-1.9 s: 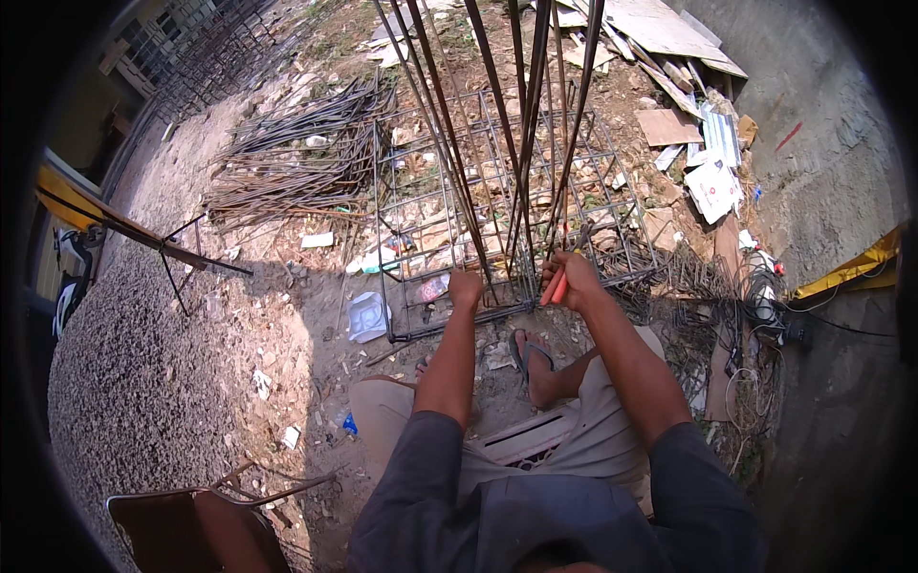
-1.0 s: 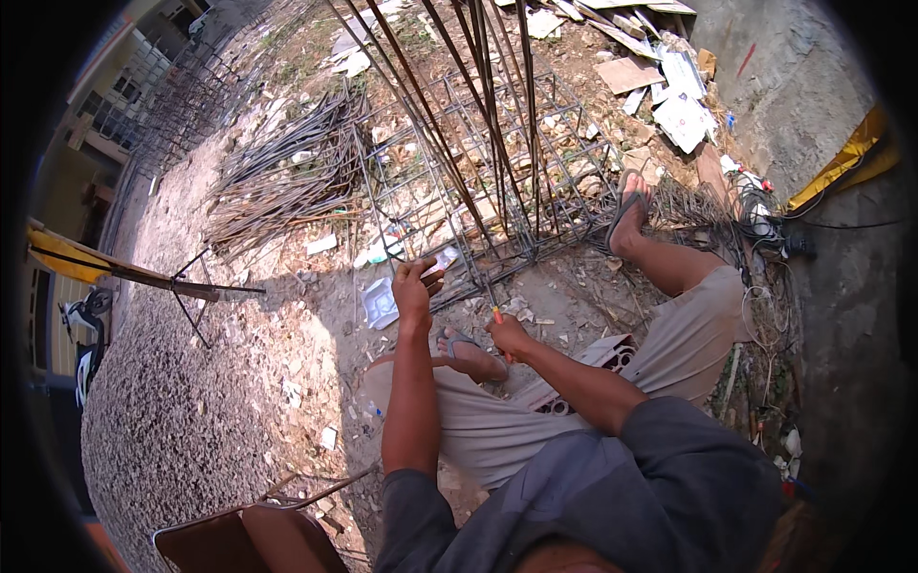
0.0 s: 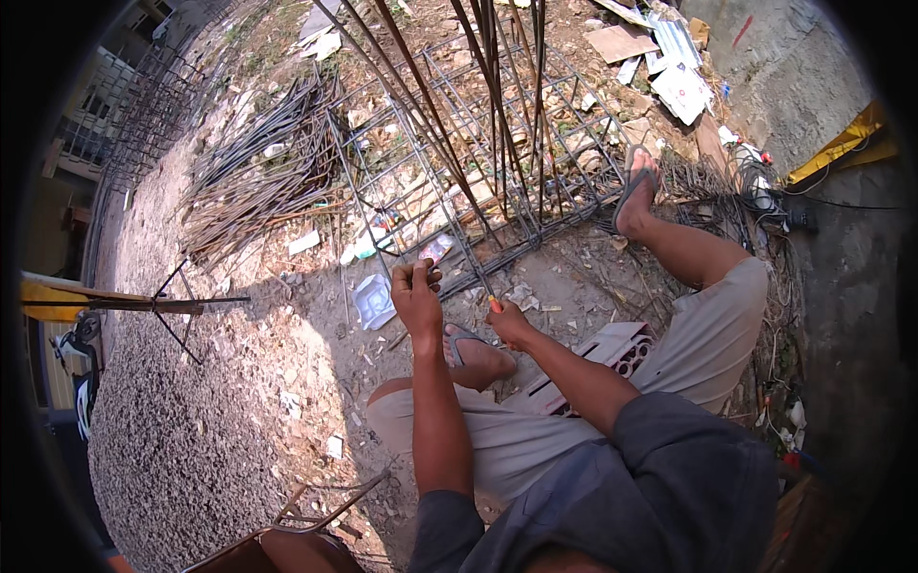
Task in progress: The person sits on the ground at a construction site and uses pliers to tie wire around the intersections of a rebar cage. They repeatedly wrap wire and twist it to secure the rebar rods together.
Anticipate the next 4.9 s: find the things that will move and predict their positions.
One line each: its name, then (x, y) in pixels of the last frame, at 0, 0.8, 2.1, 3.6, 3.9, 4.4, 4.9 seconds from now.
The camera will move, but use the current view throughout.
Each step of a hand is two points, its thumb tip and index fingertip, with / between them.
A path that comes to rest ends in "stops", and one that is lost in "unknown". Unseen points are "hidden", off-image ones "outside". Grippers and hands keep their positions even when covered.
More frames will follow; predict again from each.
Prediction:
orange-handled pliers: (493, 302) (552, 326) (539, 324) stops
long rusty rebar rod: hidden (409, 124) (326, 107) (301, 227) (283, 240) (325, 328) (383, 357)
thin tie wire: (394, 255) (490, 283) (536, 216) (452, 187) (463, 182) hidden hidden
left hand: (418, 262)/(424, 268) (486, 277)/(495, 282) (475, 203)/(474, 201) (500, 216)/(489, 215) (506, 220)/(493, 217) (505, 233)/(490, 225) (502, 242)/(488, 235)
right hand: (487, 315)/(491, 311) (534, 286)/(536, 289) (544, 218)/(541, 215) (475, 206)/(474, 204) (497, 194)/(476, 189) (565, 308)/(569, 303) (529, 342)/(542, 327)

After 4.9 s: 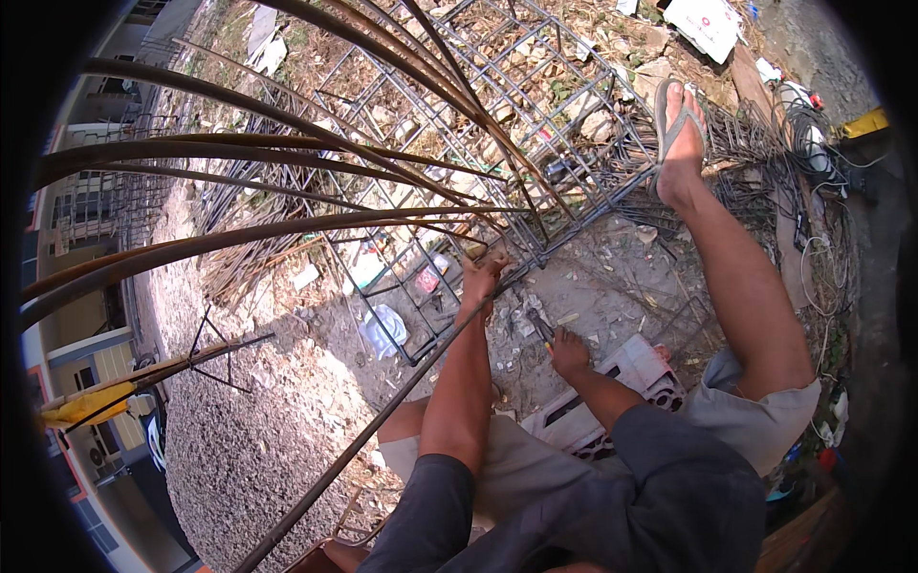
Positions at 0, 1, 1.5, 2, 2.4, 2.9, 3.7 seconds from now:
orange-handled pliers: (546, 341) (520, 304) (529, 302) (546, 291) (562, 343) (594, 335) (594, 335)
long rusty rebar rod: (384, 415) (313, 377) (314, 384) (311, 383) (307, 406) (307, 411) (337, 419)
left hand: (498, 259)/(483, 250) (494, 265)/(495, 270) (499, 272)/(495, 271) (501, 267)/(498, 269) (484, 274)/(482, 271) (489, 280)/(488, 280) (486, 287)/(487, 286)
right hand: (548, 351)/(563, 334) (521, 307)/(531, 312) (531, 304)/(539, 301) (546, 300)/(556, 295) (571, 337)/(583, 327) (555, 313)/(559, 309) (509, 293)/(505, 287)

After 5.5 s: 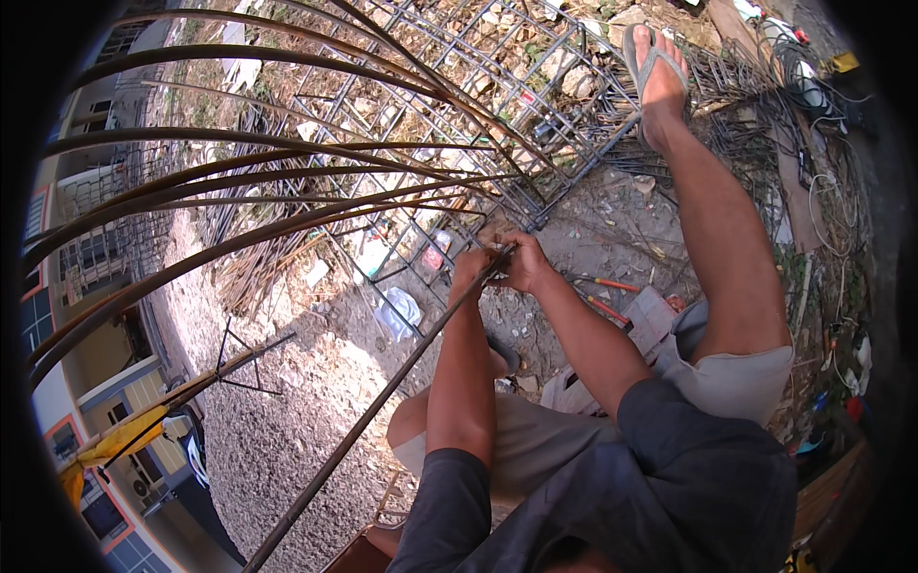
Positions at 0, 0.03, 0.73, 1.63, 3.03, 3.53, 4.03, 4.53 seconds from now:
thin tie wire: (498, 258) (498, 258) (504, 258) (516, 248) (504, 269) (499, 266) (498, 256) (486, 243)
left hand: (494, 260)/(501, 256) (494, 260)/(501, 256) (498, 260)/(500, 258) (497, 257)/(500, 253) (497, 256)/(494, 258) (498, 245)/(493, 246) (490, 234)/(493, 242) (465, 225)/(489, 243)
right hand: (506, 234)/(494, 237) (505, 232)/(494, 237) (522, 229)/(506, 237) (520, 242)/(526, 228) (506, 278)/(512, 279) (495, 270)/(488, 270) (497, 260)/(507, 248) (490, 255)/(484, 242)

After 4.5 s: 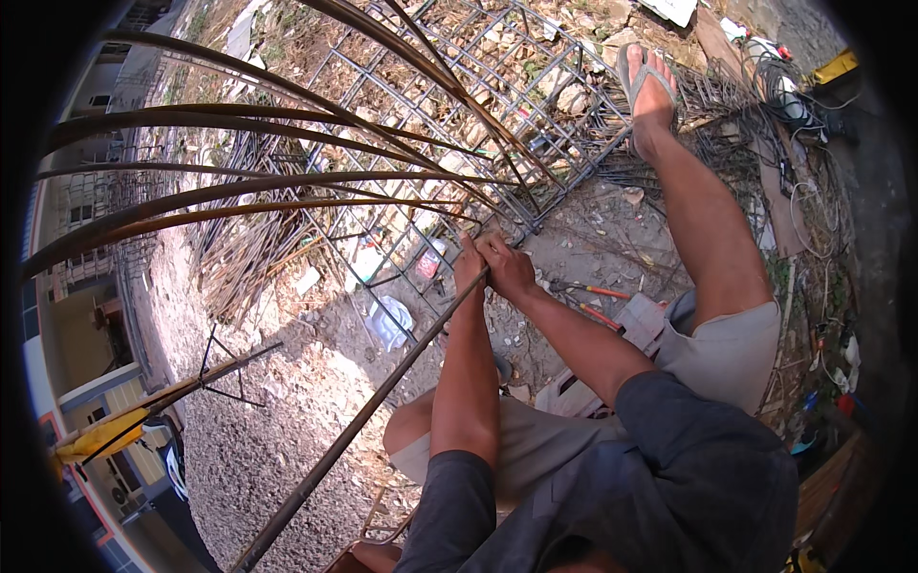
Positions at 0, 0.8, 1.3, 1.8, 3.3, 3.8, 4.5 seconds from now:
orange-handled pliers: (587, 298) (587, 298) (587, 298) (587, 298) (587, 298) (593, 293) (541, 314)
long rusty rebar rod: (364, 413) (337, 408) (335, 415) (357, 409) (369, 415) (379, 421) (348, 400)
thin tie wire: (480, 251) (484, 253) (497, 261) (499, 273) (500, 267) stops
left hand: (462, 231)/(483, 251) (489, 249)/(482, 261) (491, 259)/(489, 258) (492, 265)/(493, 264) (491, 264)/(488, 264) (494, 267)/(486, 265) (489, 260)/(488, 259)
right hand: (486, 260)/(480, 248) (500, 247)/(498, 244) (504, 261)/(507, 257) (503, 265)/(504, 269) (497, 266)/(499, 280) (558, 295)/(566, 280) (533, 318)/(536, 318)

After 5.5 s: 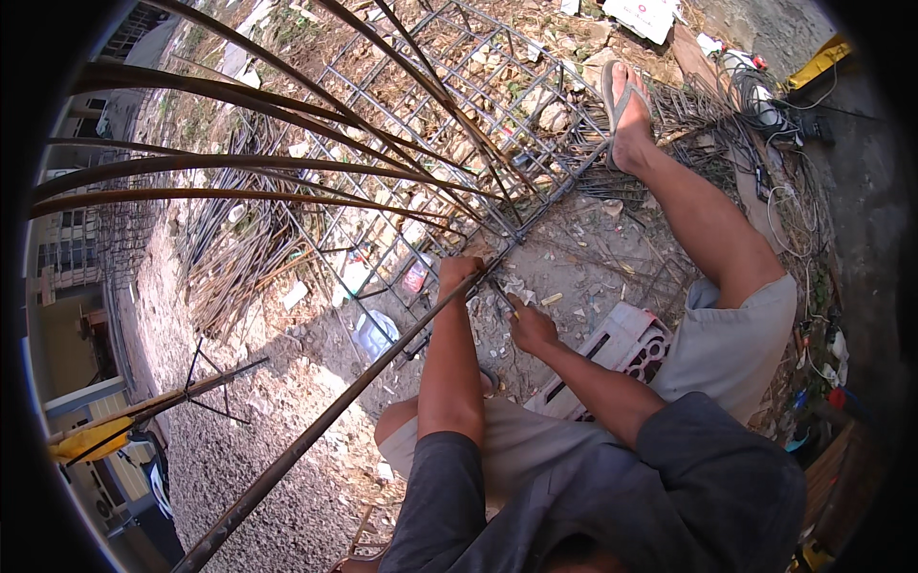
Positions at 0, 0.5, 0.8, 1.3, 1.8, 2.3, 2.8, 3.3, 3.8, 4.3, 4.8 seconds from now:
orange-handled pliers: (511, 307) (514, 318) (522, 305) (535, 256) (508, 317) (524, 305) (524, 306) (540, 258) (517, 318) (516, 312) (514, 311)
long rusty rebar rod: (333, 410) (322, 420) (314, 411) (329, 421) (311, 419) (298, 412) (300, 416) (313, 428) (292, 417) stops
right hand: (510, 314)/(513, 297) (508, 301)/(510, 327) (525, 319)/(536, 306) (553, 257)/(547, 250) (508, 321)/(503, 333) (518, 315)/(529, 313) (532, 330)/(543, 306) (560, 259)/(550, 248) (512, 327)/(505, 340) (506, 331)/(521, 325) (514, 309)/(513, 325)

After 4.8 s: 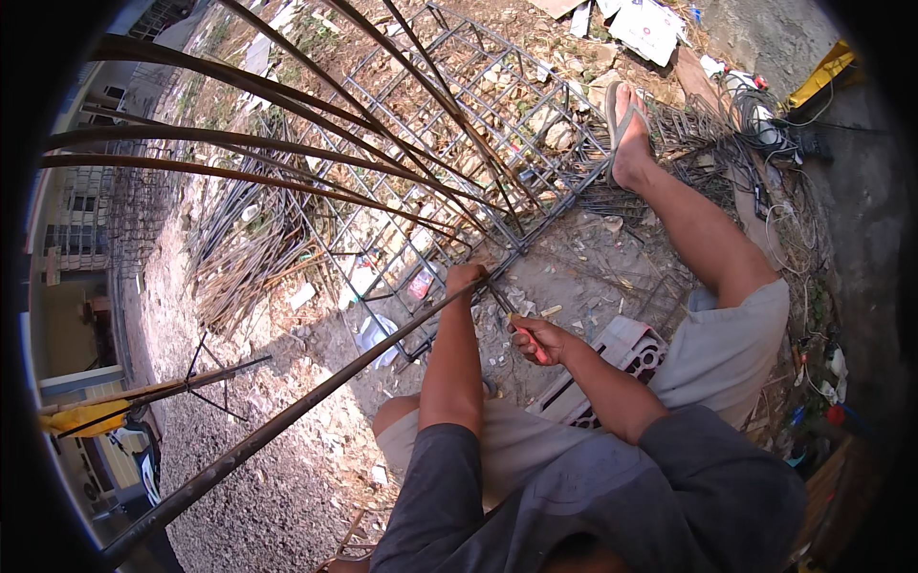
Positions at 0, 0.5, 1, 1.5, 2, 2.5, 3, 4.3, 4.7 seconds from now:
orange-handled pliers: (514, 315) (524, 308) (513, 326) (519, 314) (533, 299) (526, 316) (555, 301) (531, 326) (535, 323)
long rusty rebar rod: (300, 405) (298, 402) (298, 395) (239, 332) stops
thin tie wire: (488, 279) (488, 280) (494, 278) (499, 279) (508, 278) (493, 284) (516, 274) (501, 294) (496, 286)
left hand: (482, 279)/(485, 275) (483, 279)/(485, 274) (485, 274)/(483, 275) (499, 283)/(507, 290) (524, 277)/(523, 284) (524, 275)/(526, 287) (545, 271)/(546, 279) (501, 300)/(506, 304) (487, 295)/(498, 278)
right hand: (514, 316)/(513, 332) (528, 323)/(537, 313) (507, 331)/(507, 343) (515, 321)/(515, 326) (539, 317)/(544, 305) (521, 327)/(524, 333) (554, 319)/(559, 307) (527, 333)/(528, 349) (540, 339)/(524, 350)

